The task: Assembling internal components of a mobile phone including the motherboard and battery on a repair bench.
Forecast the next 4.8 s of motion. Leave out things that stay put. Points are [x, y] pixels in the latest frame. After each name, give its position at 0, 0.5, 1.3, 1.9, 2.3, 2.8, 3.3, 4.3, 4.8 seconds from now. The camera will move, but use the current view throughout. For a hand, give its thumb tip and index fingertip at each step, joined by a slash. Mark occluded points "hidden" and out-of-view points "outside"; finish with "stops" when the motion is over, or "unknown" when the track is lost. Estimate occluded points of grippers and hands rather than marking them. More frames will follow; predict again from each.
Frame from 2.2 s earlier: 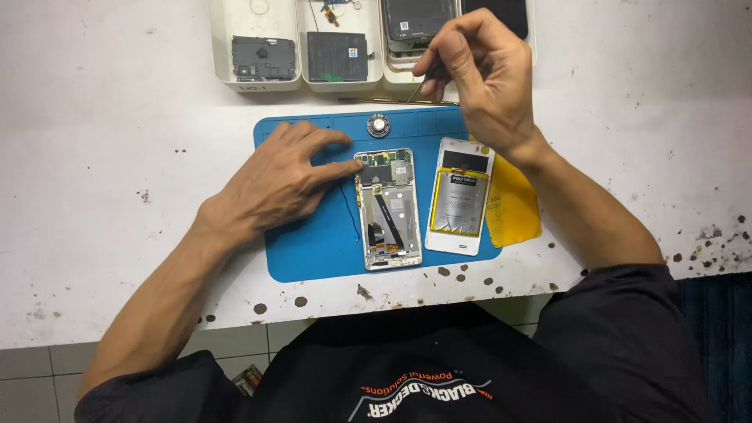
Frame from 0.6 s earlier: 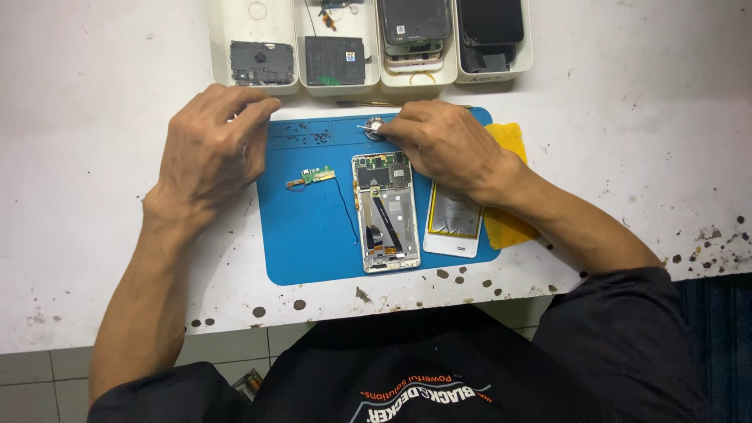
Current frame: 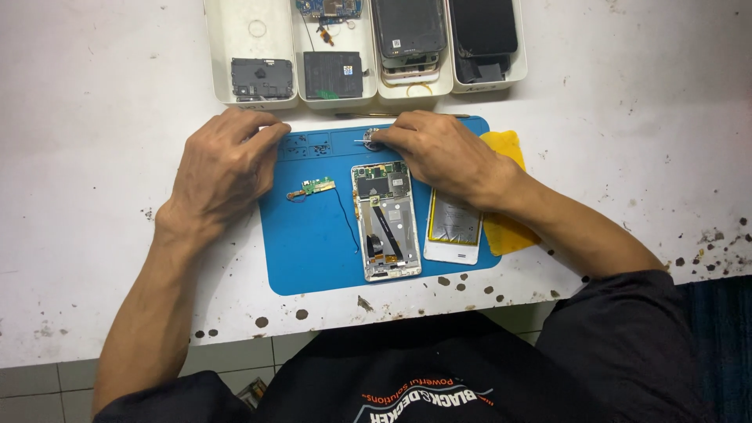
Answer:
small precision screwdriver: [371, 141] [377, 141] [390, 141] [400, 140] hidden hidden hidden hidden hidden
left hand: [273, 128]/[284, 129] [265, 125]/[276, 126] [373, 221]/[380, 189] [373, 219]/[369, 185] stops
right hand: [393, 142]/[374, 140] [401, 146]/[380, 141] [408, 144]/[384, 139] [411, 146]/[384, 128] [384, 149]/[368, 136] [403, 153]/[369, 133] [385, 150]/[371, 136] [408, 151]/[378, 133] [388, 149]/[379, 136]

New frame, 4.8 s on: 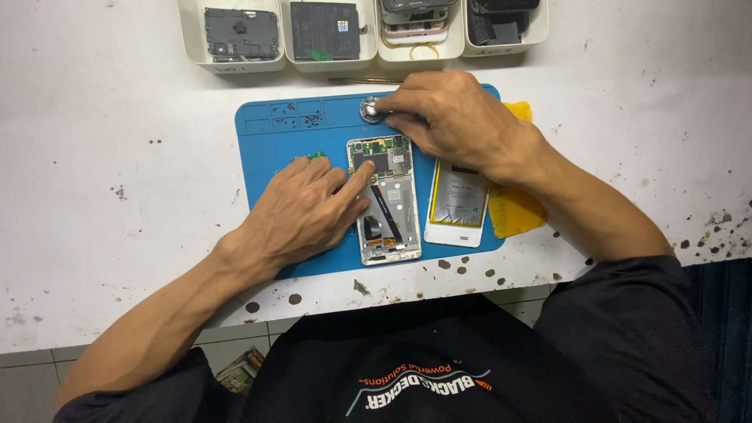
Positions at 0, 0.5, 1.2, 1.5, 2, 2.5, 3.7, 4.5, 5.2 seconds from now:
small precision screwdriver: hidden hidden [420, 102] [401, 95] [333, 88] [319, 88] hidden [324, 100] [319, 101]
right hand: [387, 121]/[378, 105] [392, 126]/[371, 109] [393, 129]/[370, 88] [380, 109]/[367, 87] [316, 106]/[292, 77] [310, 92]/[304, 81] [350, 122]/[339, 109] [312, 115]/[300, 90] [313, 111]/[302, 86]

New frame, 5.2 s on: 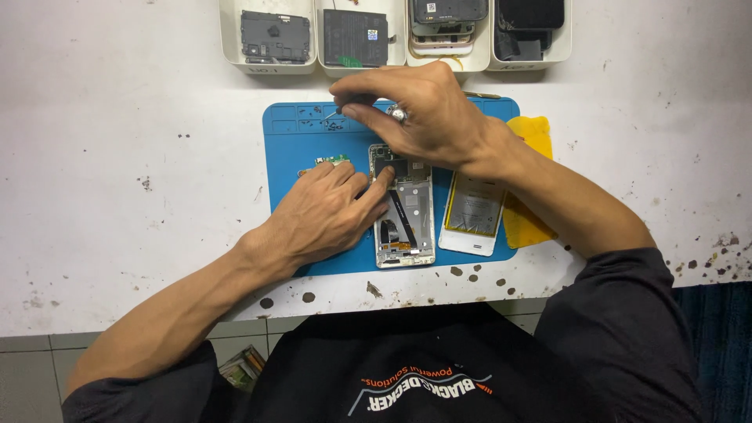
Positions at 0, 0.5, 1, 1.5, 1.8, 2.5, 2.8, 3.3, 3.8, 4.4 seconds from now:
small precision screwdriver: [350, 106] [369, 91] [360, 93] [354, 111] [353, 108] [360, 99] [394, 102] [443, 133] stops
right hand: [343, 115]/[336, 90] [367, 84]/[365, 68] [358, 83]/[358, 74] [344, 118]/[349, 106] [345, 111]/[347, 98] [352, 93]/[355, 86] [395, 96]/[396, 81] [448, 131]/[449, 115] stops

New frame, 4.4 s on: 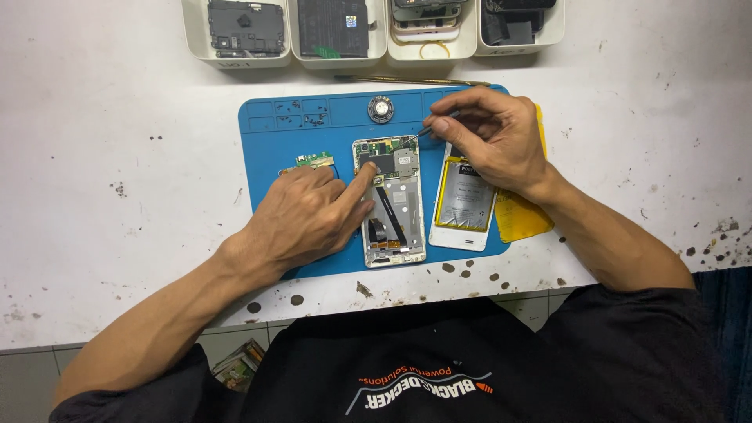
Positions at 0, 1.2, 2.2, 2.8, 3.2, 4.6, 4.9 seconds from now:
small precision screwdriver: [435, 125] [428, 125] [430, 123] [445, 113] [449, 115] [445, 139] [442, 144]
left hand: [366, 199]/[371, 169] [366, 199]/[371, 168] [369, 201]/[369, 167] [363, 171]/[361, 154] [373, 148]/[381, 114] [367, 158]/[374, 147] [373, 165]/[377, 159]
right hand: [436, 123]/[433, 107] [435, 116]/[433, 103] [434, 116]/[435, 107] [455, 99]/[448, 102] [460, 117]/[456, 105] [449, 139]/[445, 133] [444, 144]/[440, 138]

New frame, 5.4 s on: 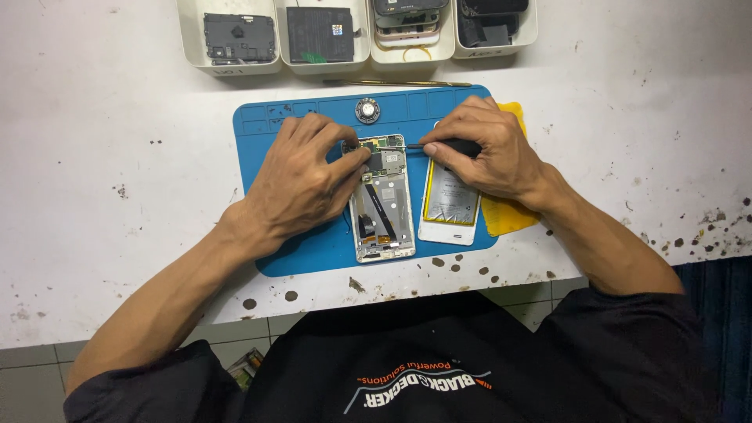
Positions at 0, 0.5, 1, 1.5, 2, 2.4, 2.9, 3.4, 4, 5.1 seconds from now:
small precision screwdriver: [421, 146] [420, 147] [420, 146] [421, 144] [421, 141] [421, 141] [422, 140] [422, 140] [422, 140] [413, 111]
right hand: [424, 144]/[423, 141] [425, 145]/[423, 144] [425, 142]/[423, 143] [427, 135]/[428, 142] [427, 128]/[432, 141] [425, 127]/[432, 141] [426, 126]/[432, 139] [425, 128]/[431, 139] [426, 129]/[431, 139] [419, 113]/[420, 88]

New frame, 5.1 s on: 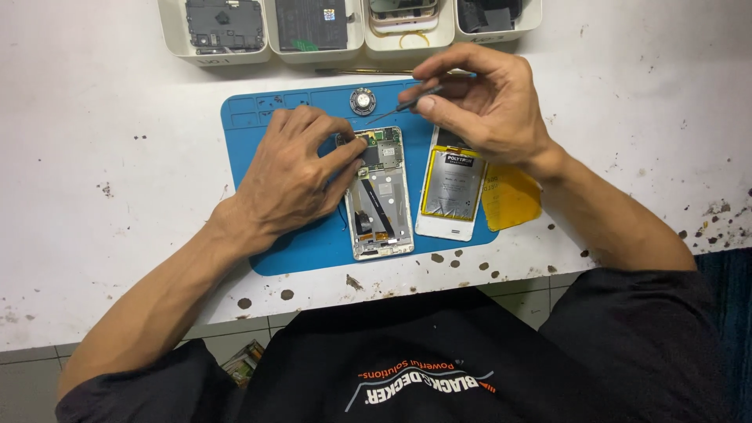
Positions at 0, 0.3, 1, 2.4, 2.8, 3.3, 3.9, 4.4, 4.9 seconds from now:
small precision screwdriver: [410, 102] [392, 98] [384, 101] [384, 106] [383, 107] hidden hidden hidden hidden
left hand: [359, 158]/[361, 143] [357, 159]/[359, 146] [356, 158]/[360, 145] [355, 158]/[359, 145] [355, 157]/[359, 144] [359, 159]/[360, 142] [356, 157]/[361, 147] [344, 147]/[355, 130] [323, 149]/[327, 143]
right hand: [416, 103]/[418, 77] [396, 88]/[387, 64] [386, 90]/[381, 71] [385, 93]/[380, 74] [385, 97]/[380, 77] [385, 135]/[367, 133] [383, 139]/[358, 135] [388, 138]/[368, 137] [388, 140]/[370, 136]

